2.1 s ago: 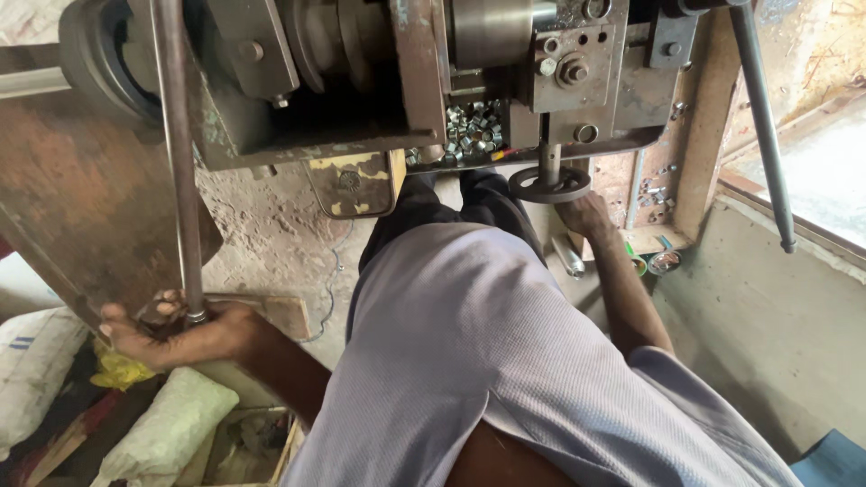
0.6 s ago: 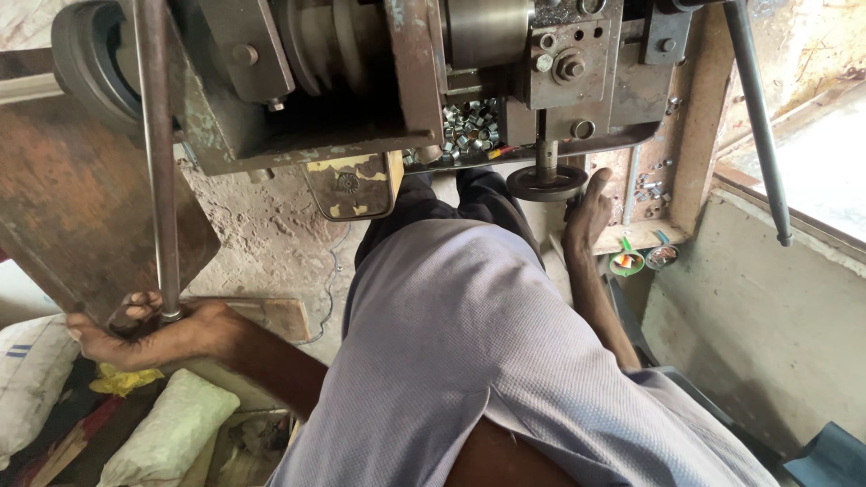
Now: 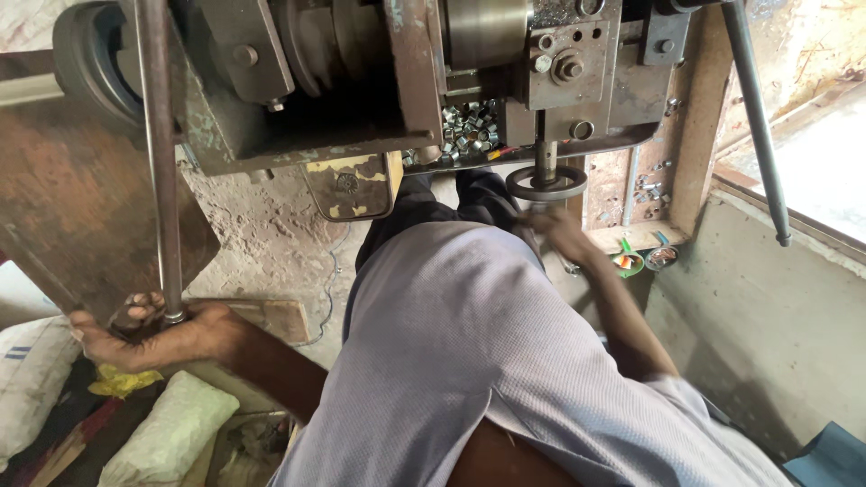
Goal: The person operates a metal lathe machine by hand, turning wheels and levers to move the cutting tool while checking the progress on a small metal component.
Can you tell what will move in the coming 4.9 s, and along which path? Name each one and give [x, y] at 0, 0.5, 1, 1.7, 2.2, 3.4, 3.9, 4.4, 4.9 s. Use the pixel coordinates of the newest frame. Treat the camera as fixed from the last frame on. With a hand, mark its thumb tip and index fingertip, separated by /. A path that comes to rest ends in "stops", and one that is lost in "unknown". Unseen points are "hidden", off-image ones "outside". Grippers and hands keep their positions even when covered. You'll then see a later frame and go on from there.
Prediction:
left hand: [96, 346]/[81, 312] [86, 344]/[73, 310] [82, 346]/[67, 312] [89, 347]/[72, 313] [86, 349]/[75, 309] [80, 345]/[70, 311] [82, 347]/[68, 315] [86, 347]/[76, 311] [142, 334]/[98, 327]
right hand: [541, 209]/[532, 210] [515, 207]/[516, 208] [549, 191]/[536, 205] [593, 183]/[568, 214] [554, 210]/[544, 214] [597, 179]/[564, 177] [610, 176]/[572, 209] [547, 187]/[540, 191] [529, 182]/[526, 181]

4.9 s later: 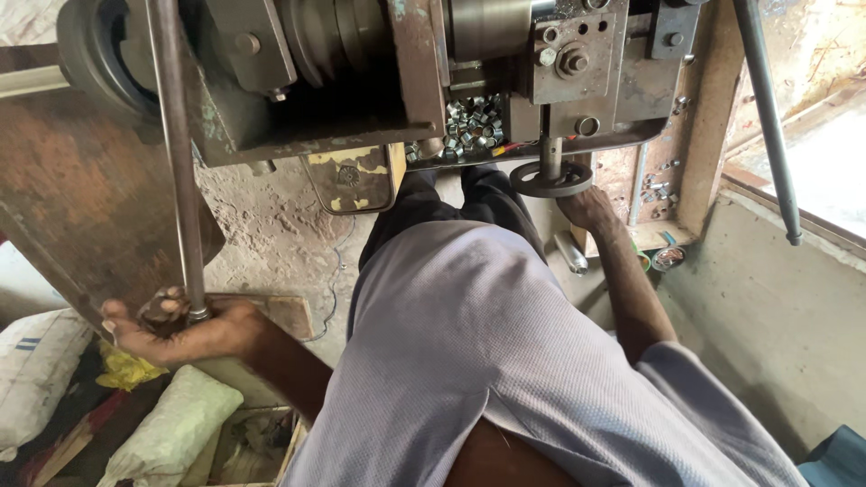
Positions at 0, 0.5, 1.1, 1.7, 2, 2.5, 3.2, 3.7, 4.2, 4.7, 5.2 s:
long shiny steel lever: [180, 153] [160, 150] [161, 153] [167, 154] [165, 156] [166, 156] [165, 154] [164, 156] [168, 158] [180, 162] [159, 158]
left hand: [145, 327]/[102, 320] [95, 341]/[75, 301] [85, 336]/[76, 299] [118, 347]/[83, 310] [119, 343]/[85, 312] [125, 327]/[90, 311] [89, 341]/[72, 301] [103, 348]/[76, 307] [119, 348]/[84, 306] [155, 332]/[108, 318] [84, 335]/[79, 303]
right hand: [532, 181]/[529, 180] [541, 186]/[531, 183] [618, 174]/[577, 201] [529, 190]/[527, 203] [562, 201]/[555, 206] [522, 188]/[524, 188] [594, 174]/[562, 184] [621, 170]/[582, 200] [532, 185]/[531, 191] [544, 186]/[537, 181] [551, 191]/[543, 176]

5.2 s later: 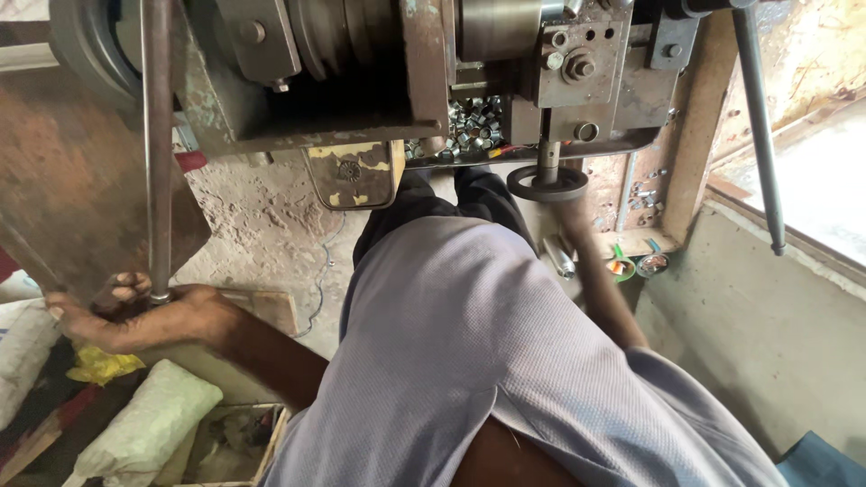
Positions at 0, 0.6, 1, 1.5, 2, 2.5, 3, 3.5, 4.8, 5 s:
long shiny steel lever: [158, 146] [163, 145] [163, 147] [165, 145] [174, 141] [162, 136] [166, 140] [163, 135] [220, 158] [231, 171]
round metal handwheel: [547, 183] [549, 183] [550, 184] [551, 183] [551, 182] [547, 181] [551, 184] [552, 180] [531, 183] [525, 184]
left hand: [75, 326]/[69, 294] [79, 326]/[62, 293] [80, 325]/[65, 287] [78, 323]/[58, 286] [94, 327]/[83, 293] [73, 319]/[64, 288] [85, 332]/[71, 286] [80, 324]/[71, 285] [219, 262]/[210, 256] [258, 258]/[234, 246]
right hand: [552, 196]/[544, 181] [618, 177]/[570, 194] [620, 178]/[583, 210] [568, 196]/[555, 206] [533, 188]/[528, 186] [523, 193]/[516, 194] [616, 177]/[576, 204] [603, 179]/[574, 211] [527, 184]/[530, 181] [567, 193]/[585, 195]

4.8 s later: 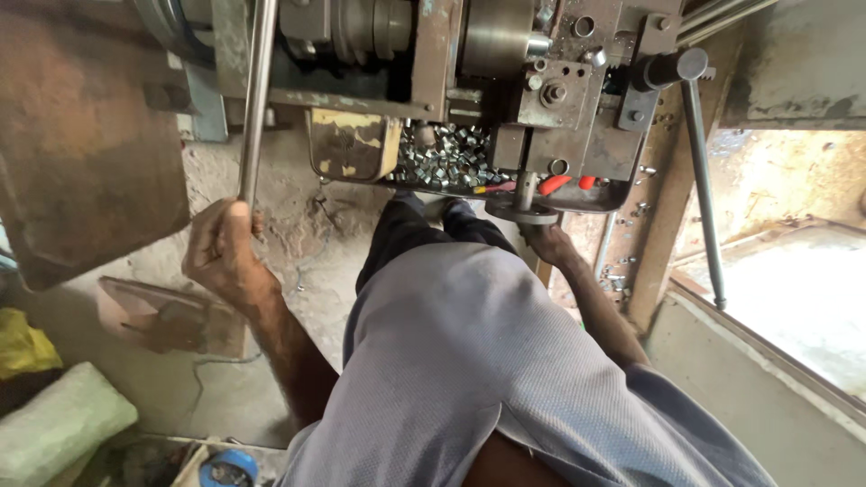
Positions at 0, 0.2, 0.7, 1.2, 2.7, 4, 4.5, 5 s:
long shiny steel lever: [256, 108] [270, 117] [272, 114] [269, 121] [241, 142] [241, 142] [241, 142] [280, 129]
left hand: [223, 209]/[215, 202] [268, 206]/[248, 189] [276, 204]/[253, 177] [279, 210]/[259, 187] [95, 293]/[28, 378] [307, 229]/[206, 207] outside [314, 197]/[276, 179]
right hand: [514, 220]/[516, 220] [550, 231]/[566, 237] [541, 170]/[567, 144] [592, 63]/[612, 21] [607, 45]/[580, 3] [611, 16]/outside [596, 22]/outside [622, 12]/outside

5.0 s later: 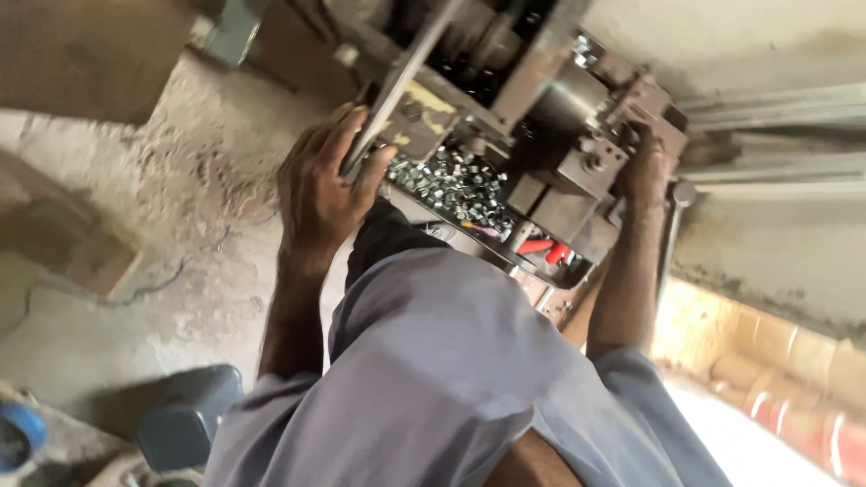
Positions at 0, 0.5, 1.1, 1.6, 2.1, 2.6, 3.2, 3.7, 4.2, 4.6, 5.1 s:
long shiny steel lever: [403, 77] [419, 70] [430, 74] [430, 76] [438, 67] [428, 67] [321, 92] stops
left hand: [384, 150]/[360, 117] [389, 151]/[373, 119] [392, 160]/[378, 133] [394, 159]/[378, 135] [390, 157]/[374, 135] [389, 164]/[368, 127] [245, 347]/[219, 234] [293, 204]/[218, 183] [361, 282]/[322, 265] [312, 257]/[315, 241] [138, 176]/[191, 132]
right hand: [641, 157]/[634, 125] [633, 153]/[639, 126] [614, 140]/[621, 130] [626, 127]/[618, 127] [666, 190]/[675, 181] [639, 227]/[661, 216] [673, 186]/[698, 178] [647, 187]/[701, 178] [679, 159]/[690, 168] [688, 161]/[701, 168] [700, 165]/[691, 171]

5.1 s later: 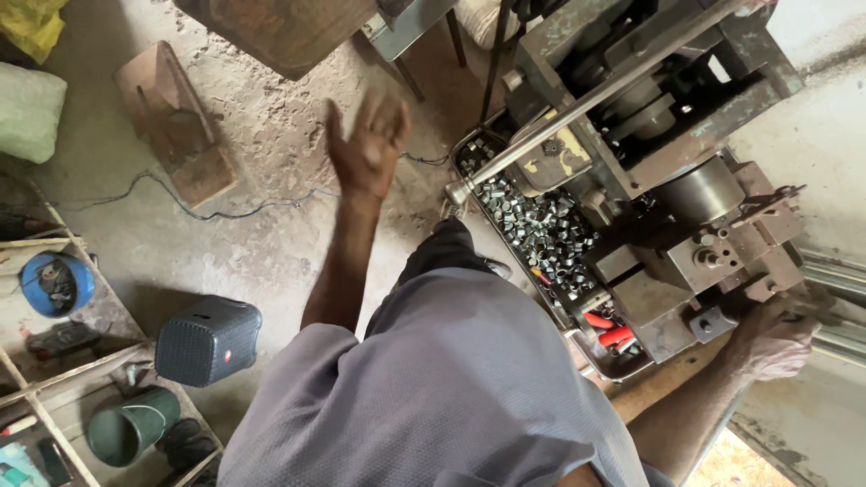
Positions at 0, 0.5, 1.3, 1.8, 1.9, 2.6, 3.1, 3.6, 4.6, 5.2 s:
long shiny steel lever: [595, 95] [595, 95] [628, 93] [641, 99] [647, 98] [661, 136] [661, 136] [682, 148] [641, 147] [641, 147]
left hand: [328, 105]/[374, 87] [381, 104]/[310, 73] [550, 177]/[529, 123] [547, 209]/[530, 154] [550, 218]/[529, 157] [450, 97]/[414, 29] [516, 131]/[474, 54] [592, 277]/[594, 186] [255, 58]/outside [352, 88]/[291, 29]
right hand: [816, 301]/[801, 303] [772, 300]/[816, 312] [783, 301]/[818, 316] [843, 304]/[823, 311] [840, 306]/[828, 312] [847, 313]/[841, 310] [846, 326]/[846, 322] [846, 333]/[843, 335] [847, 326]/[841, 331] [801, 299]/[814, 316]

